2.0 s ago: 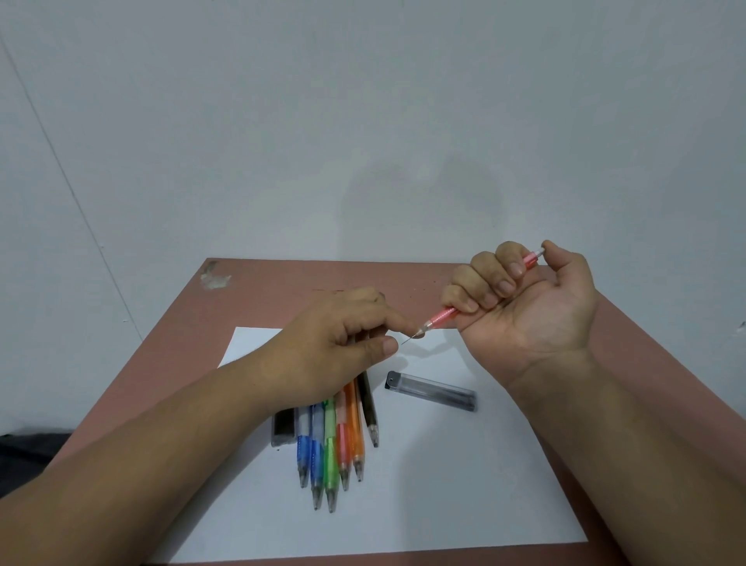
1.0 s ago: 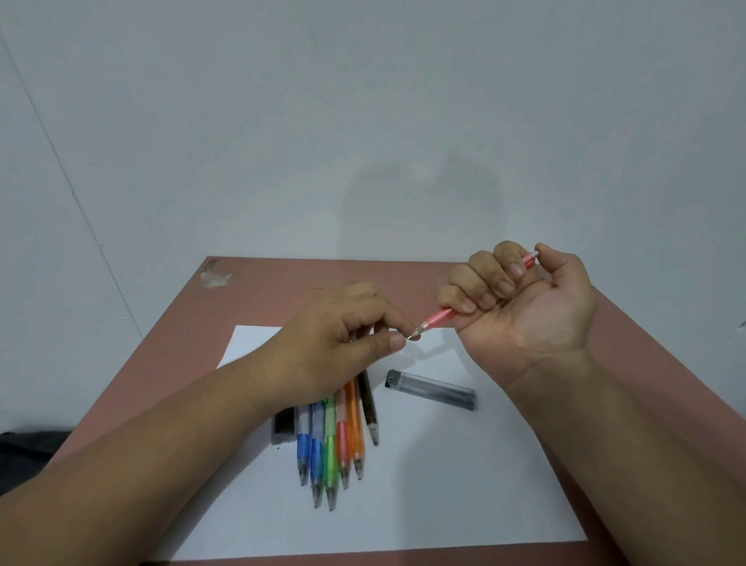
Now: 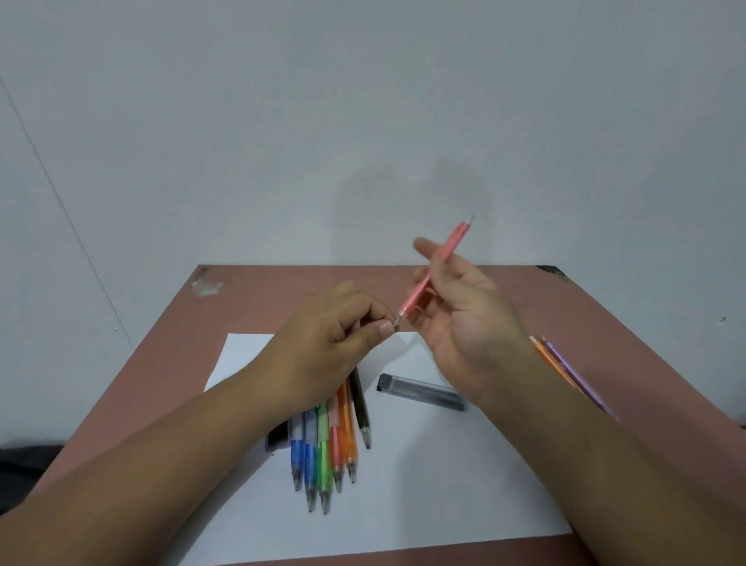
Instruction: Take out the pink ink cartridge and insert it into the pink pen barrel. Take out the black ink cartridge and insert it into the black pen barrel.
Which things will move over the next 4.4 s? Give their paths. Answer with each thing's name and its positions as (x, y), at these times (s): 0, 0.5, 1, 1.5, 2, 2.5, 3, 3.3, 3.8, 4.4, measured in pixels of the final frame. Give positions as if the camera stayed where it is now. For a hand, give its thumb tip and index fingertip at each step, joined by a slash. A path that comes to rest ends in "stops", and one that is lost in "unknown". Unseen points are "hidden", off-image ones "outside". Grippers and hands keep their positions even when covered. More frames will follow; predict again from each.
pink mechanical pencil: (432, 272) (560, 280) (640, 376) (647, 381) (616, 378) (569, 374) stops
black mechanical pencil: (358, 400) (358, 400) (358, 400) (358, 400) (358, 400) (358, 400) (359, 381) (369, 304) (320, 291) (308, 295)
small clear pencil cap: hidden hidden hidden hidden hidden hidden hidden hidden (372, 284) (409, 320)
left hand: (390, 324)/(390, 335) (504, 367)/(496, 333) (568, 420)/(547, 388) (551, 403)/(534, 359) (357, 387)/(358, 339) (302, 424)/(304, 367) (344, 311)/(312, 350) (382, 310)/(365, 309) (314, 301)/(328, 294) (305, 300)/(325, 294)
right hand: (429, 259)/(413, 246) (525, 273)/(515, 250) (592, 356)/(578, 352) (585, 360)/(572, 372) (487, 360)/(480, 370) (366, 374)/(340, 356) (381, 340)/(370, 341) (387, 297)/(383, 307) (379, 287)/(375, 280) (420, 321)/(403, 323)

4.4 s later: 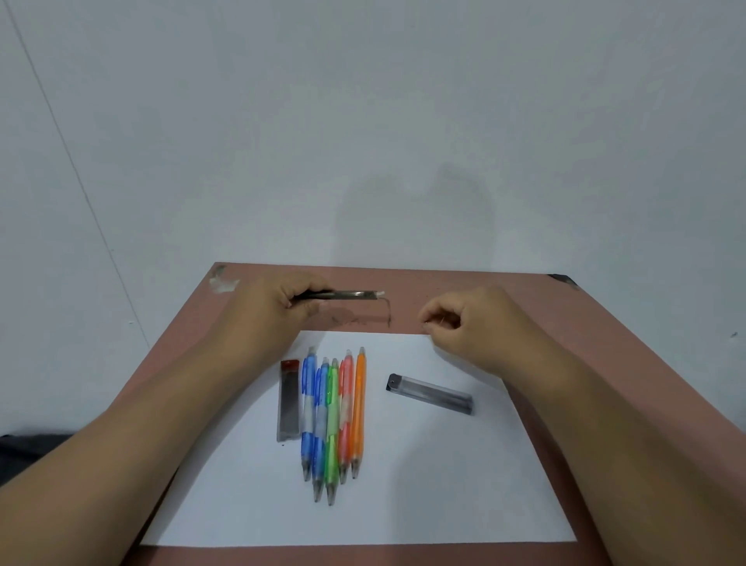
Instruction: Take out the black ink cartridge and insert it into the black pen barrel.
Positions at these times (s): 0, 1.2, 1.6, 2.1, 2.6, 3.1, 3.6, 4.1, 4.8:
black mechanical pencil: (330, 295) (341, 307) (339, 305) (343, 306) (386, 295) (397, 325) (392, 328) stops
clear lead case with black flip cap: (430, 393) (430, 393) (430, 393) (430, 393) (430, 393) (430, 393) (430, 393) (421, 379) (401, 329)
small clear pencil cap: (424, 323) (419, 340) stops
tiny white pencil eraser: (381, 294) (398, 309) (422, 349) stops
left hand: (322, 300)/(343, 295) (343, 311)/(357, 309) (347, 310)/(356, 307) (344, 310)/(359, 304) (348, 311)/(352, 294) (338, 310)/(345, 314) (338, 308)/(346, 312) (353, 310)/(360, 311) (370, 318)/(388, 308)
right hand: (434, 325)/(417, 326) (405, 309)/(402, 314) (425, 345)/(425, 351) (411, 314)/(407, 295) (426, 293)/(416, 286) (430, 322)/(427, 323) (430, 318)/(428, 316) (408, 381)/(414, 369) (396, 342)/(397, 326)

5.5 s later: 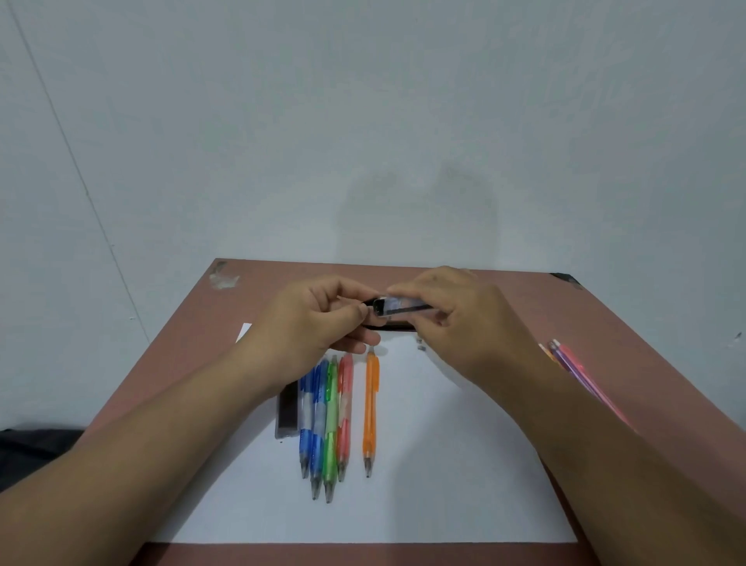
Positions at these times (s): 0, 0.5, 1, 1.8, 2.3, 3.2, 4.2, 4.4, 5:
clear lead case with black flip cap: (410, 306) (419, 289) (439, 280) (409, 287) (410, 288) (418, 287) stops
left hand: (363, 309)/(379, 304) (366, 293)/(374, 282) (365, 290)/(380, 291) (368, 305)/(397, 307) (367, 310)/(396, 305) (377, 312)/(381, 308) (361, 298)/(367, 300) stops
right hand: (416, 309)/(387, 285) (406, 298)/(405, 282) (428, 288)/(419, 262) (435, 291)/(405, 275) (432, 291)/(402, 272) (430, 292)/(404, 271) (428, 296)/(398, 267) stops

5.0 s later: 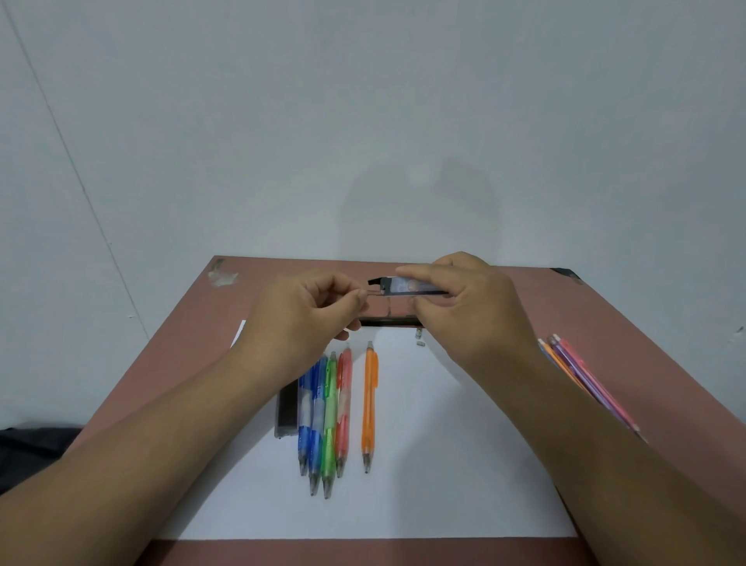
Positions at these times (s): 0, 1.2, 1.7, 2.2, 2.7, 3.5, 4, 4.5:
clear lead case with black flip cap: (417, 286) (421, 286) (420, 287) (419, 287) (421, 287) (434, 278) (427, 282) (429, 378)
thin pencil lead: (373, 291) (373, 283) (372, 287) (370, 285) (368, 283) (340, 272) (340, 272) (348, 275)
left hand: (360, 292)/(364, 299) (352, 274)/(356, 284) (358, 283)/(360, 291) (350, 280)/(355, 289) (347, 277)/(352, 287) (305, 253)/(313, 263) (306, 256)/(312, 265) (320, 263)/(322, 276)
right hand: (425, 297)/(396, 264) (417, 296)/(401, 266) (418, 296)/(400, 266) (420, 298)/(399, 266) (418, 297)/(401, 265) (417, 274)/(435, 257) (404, 282)/(428, 227) (397, 375)/(375, 348)

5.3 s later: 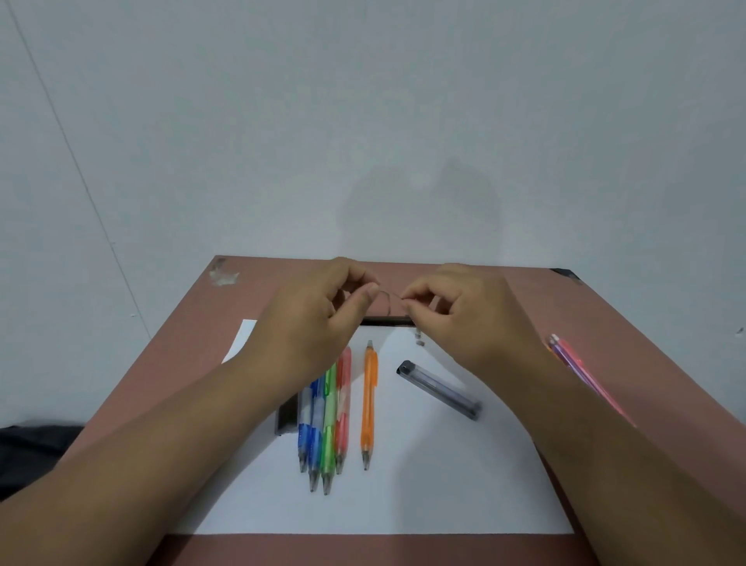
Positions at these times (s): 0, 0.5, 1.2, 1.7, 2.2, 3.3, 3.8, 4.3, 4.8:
black mechanical pencil: (390, 321) (398, 319) (372, 281) (363, 278) (361, 277) (365, 284) (358, 274) stops
tiny white pencil eraser: (421, 343) (421, 343) (421, 343) (421, 343) (421, 343) (421, 343) (421, 343) (419, 341) (408, 278)
thin pencil lead: (390, 293) (429, 275) (427, 259) (405, 262) (394, 270) (398, 270) hidden hidden hidden
left hand: (373, 289)/(378, 287) (386, 310)/(387, 313) (360, 283)/(365, 278) (354, 277)/(361, 274) (352, 278)/(357, 270) (356, 288)/(361, 278) (346, 280)/(358, 266) (341, 275)/(357, 265) (340, 275)/(359, 269)
right hand: (410, 302)/(402, 304) (438, 280)/(433, 280) (449, 248)/(448, 247) (427, 258)/(424, 251) (411, 273)/(408, 264) (411, 278)/(405, 264) (440, 313)/(431, 320) (423, 329)/(427, 342) (420, 285)/(411, 277)

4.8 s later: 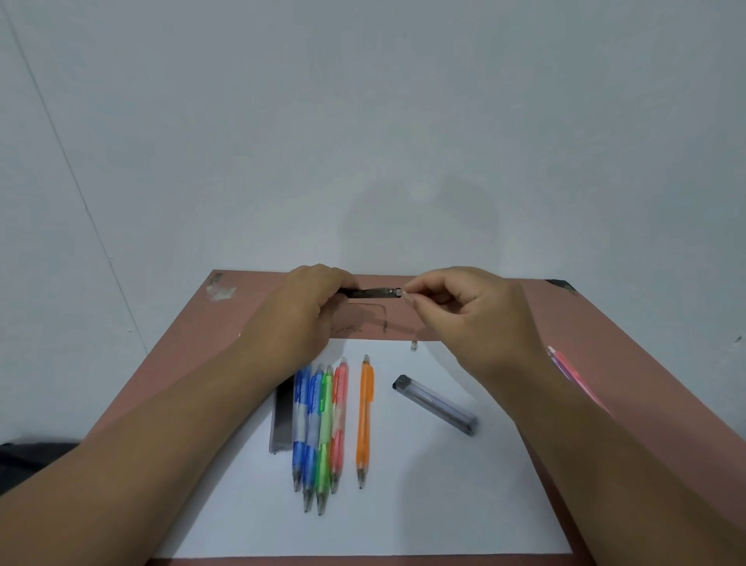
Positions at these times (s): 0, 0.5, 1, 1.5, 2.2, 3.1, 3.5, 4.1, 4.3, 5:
black mechanical pencil: (353, 293) (356, 293) (359, 294) (355, 284) (358, 287) (383, 292) (457, 286) (473, 301) stops
small clear pencil cap: (414, 345) (414, 345) (414, 345) (413, 345) (414, 282) (482, 268) (512, 261) (531, 265) stops
left hand: (335, 290)/(355, 284) (335, 292)/(355, 283) (334, 298)/(355, 287) (332, 290)/(347, 279) (335, 293)/(349, 282) (370, 304)/(378, 282) (362, 278)/(384, 287) (384, 324)/(403, 315) (384, 340)/(412, 326) (384, 349)/(416, 334)
right hand: (415, 299)/(405, 292) (418, 299)/(405, 296) (413, 294)/(410, 290) (412, 335)/(401, 318) (422, 283)/(424, 274) (432, 262)/(419, 271) (494, 245)/(474, 260) (522, 260)/(510, 284) stops

